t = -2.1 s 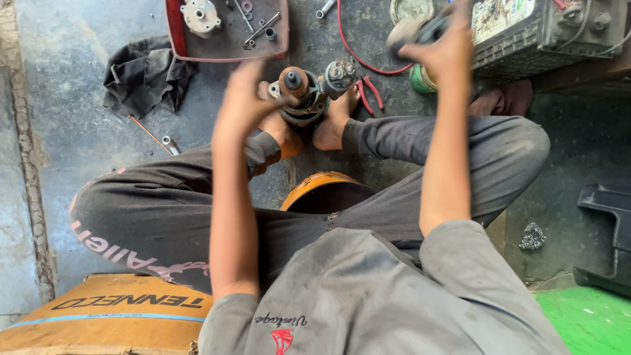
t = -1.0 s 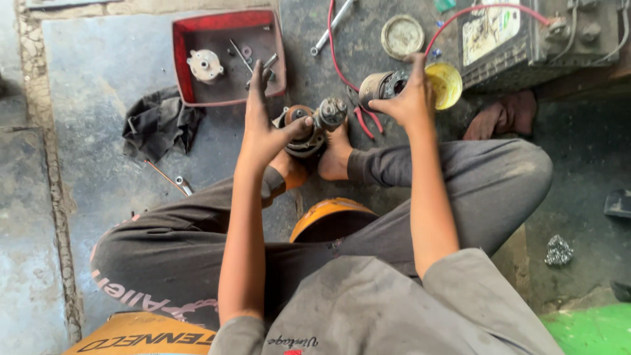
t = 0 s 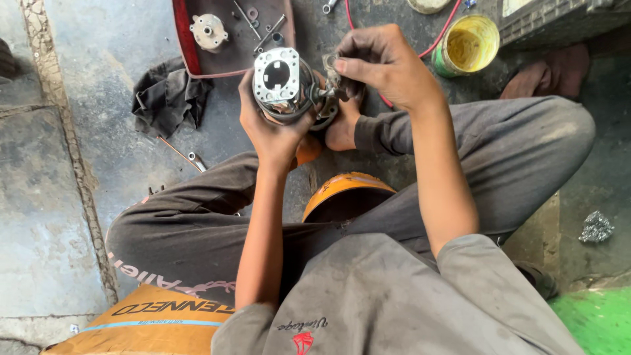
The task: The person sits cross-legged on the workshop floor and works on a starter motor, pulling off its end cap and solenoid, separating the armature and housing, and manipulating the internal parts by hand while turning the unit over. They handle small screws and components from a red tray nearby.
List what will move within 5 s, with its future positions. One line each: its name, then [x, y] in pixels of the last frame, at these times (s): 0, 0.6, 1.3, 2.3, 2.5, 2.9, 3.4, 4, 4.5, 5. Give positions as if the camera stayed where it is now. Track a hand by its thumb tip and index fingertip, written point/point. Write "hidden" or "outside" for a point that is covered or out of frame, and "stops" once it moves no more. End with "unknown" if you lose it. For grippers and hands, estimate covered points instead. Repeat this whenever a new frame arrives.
cylindrical metal motor housing: [283, 91] [291, 76] [302, 86] [301, 82] [301, 82] [294, 88] [305, 81] [307, 97] [314, 99] [311, 93]
perforated metal brush holder plate: [277, 75] [286, 55] [299, 70] [300, 66] [300, 65] [303, 69] [316, 77] [333, 87] [329, 83] [334, 87]
left hand: [312, 107]/[262, 67] [322, 96]/[264, 47] [331, 100]/[283, 66] [327, 94]/[278, 65] [328, 99]/[280, 69] [316, 97]/[272, 72] [326, 98]/[282, 71] [342, 114]/[283, 76] [341, 113]/[292, 82] [337, 114]/[286, 75]
right hand: [340, 66]/[339, 64] [358, 52]/[363, 54] [344, 56]/[351, 52] [344, 52]/[349, 47] [325, 78]/[336, 24] [305, 97]/[299, 33] unknown

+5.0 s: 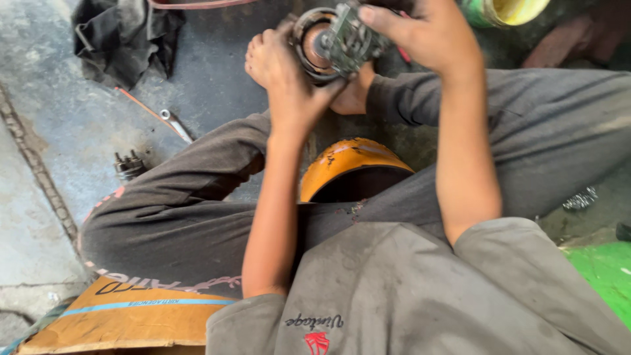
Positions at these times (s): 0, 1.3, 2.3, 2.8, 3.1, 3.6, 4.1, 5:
cylindrical metal motor housing: [321, 44] [319, 51] [320, 53] stops
perforated metal brush holder plate: [351, 37] [317, 27] [316, 31] [321, 33] [320, 34] [322, 33] [317, 36] [317, 37]
left hand: [350, 74]/[290, 17] [345, 48]/outside [304, 30]/outside [301, 16]/outside [302, 20]/[300, 4] [314, 17]/outside [298, 35]/[306, 7] [304, 32]/[313, 2]
right hand: [368, 18]/[366, 14] [371, 26]/[383, 10] [330, 37]/[347, 23] [335, 59]/[341, 32] [311, 71]/[331, 41] [317, 66]/[336, 41] [384, 13]/[380, 6] [373, 22]/[365, 18]

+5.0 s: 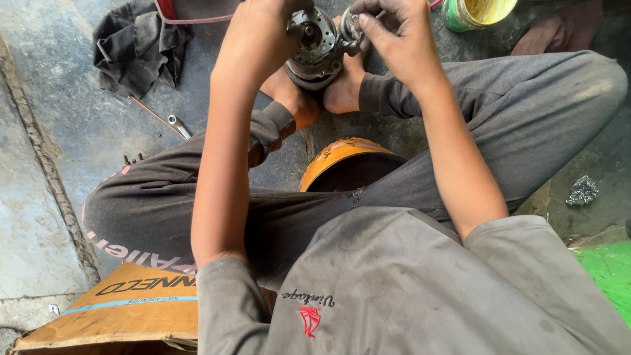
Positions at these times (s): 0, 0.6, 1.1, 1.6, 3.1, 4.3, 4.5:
perforated metal brush holder plate: [311, 35] [313, 31] [314, 32] [313, 34] [313, 22] [312, 24] [313, 28]
left hand: [299, 31]/[306, 3] [302, 26]/[297, 3] [304, 26]/[297, 11] [302, 26]/[293, 19] [293, 12]/outside [303, 20]/outside [301, 15]/outside
right hand: [359, 17]/[352, 13] [314, 64]/[315, 38] [319, 61]/[322, 32] [328, 57]/[325, 34] [302, 66]/[322, 36] [309, 53]/[314, 30] [309, 64]/[314, 24]

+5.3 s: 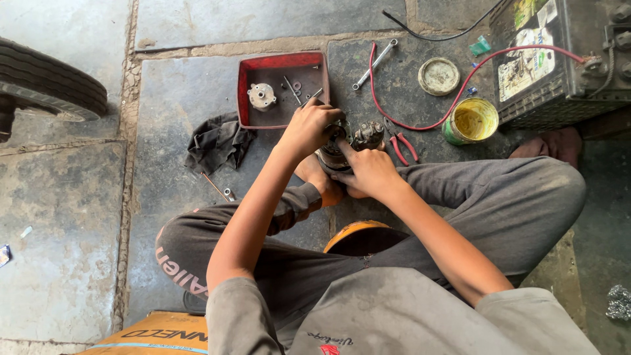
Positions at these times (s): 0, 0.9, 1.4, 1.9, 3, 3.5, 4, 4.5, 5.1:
left hand: [333, 129]/[341, 118] [329, 131]/[335, 119] [325, 127]/[332, 116] [333, 127]/[339, 112] [331, 132]/[337, 116] [332, 131]/[337, 123] [322, 142]/[334, 117] [328, 132]/[340, 111] [340, 123]/[346, 112]
right hand: [337, 177]/[342, 139] [340, 183]/[336, 138] [328, 178]/[334, 138] [353, 176]/[345, 132] [342, 144]/[361, 116] [339, 152]/[352, 116] [340, 163]/[335, 145] [339, 157]/[338, 146] [338, 146]/[343, 135]

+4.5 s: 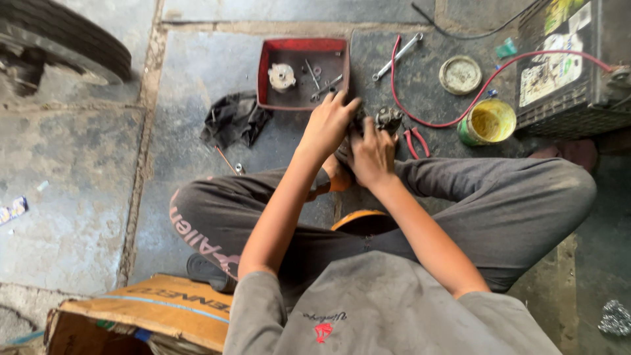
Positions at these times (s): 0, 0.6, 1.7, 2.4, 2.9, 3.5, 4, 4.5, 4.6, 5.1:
left hand: [344, 117]/[358, 98] [357, 111]/[363, 100] [349, 112]/[350, 106] [350, 111]/[352, 102] [352, 109]/[352, 101] [346, 103]/[351, 102] [345, 116]/[354, 101] stops

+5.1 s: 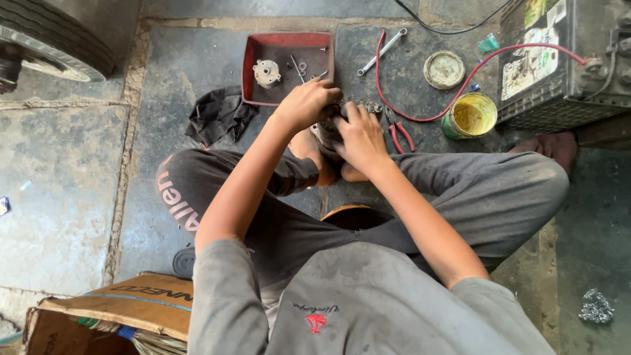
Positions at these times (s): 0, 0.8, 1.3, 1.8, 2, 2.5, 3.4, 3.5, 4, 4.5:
right hand: [334, 143]/[334, 121] [341, 131]/[341, 120] [344, 132]/[338, 118] [341, 131]/[336, 117] [341, 130]/[336, 116] [339, 126]/[340, 118] [337, 140]/[337, 120] [334, 137]/[341, 117] [337, 131]/[355, 128] [341, 124]/[377, 118]

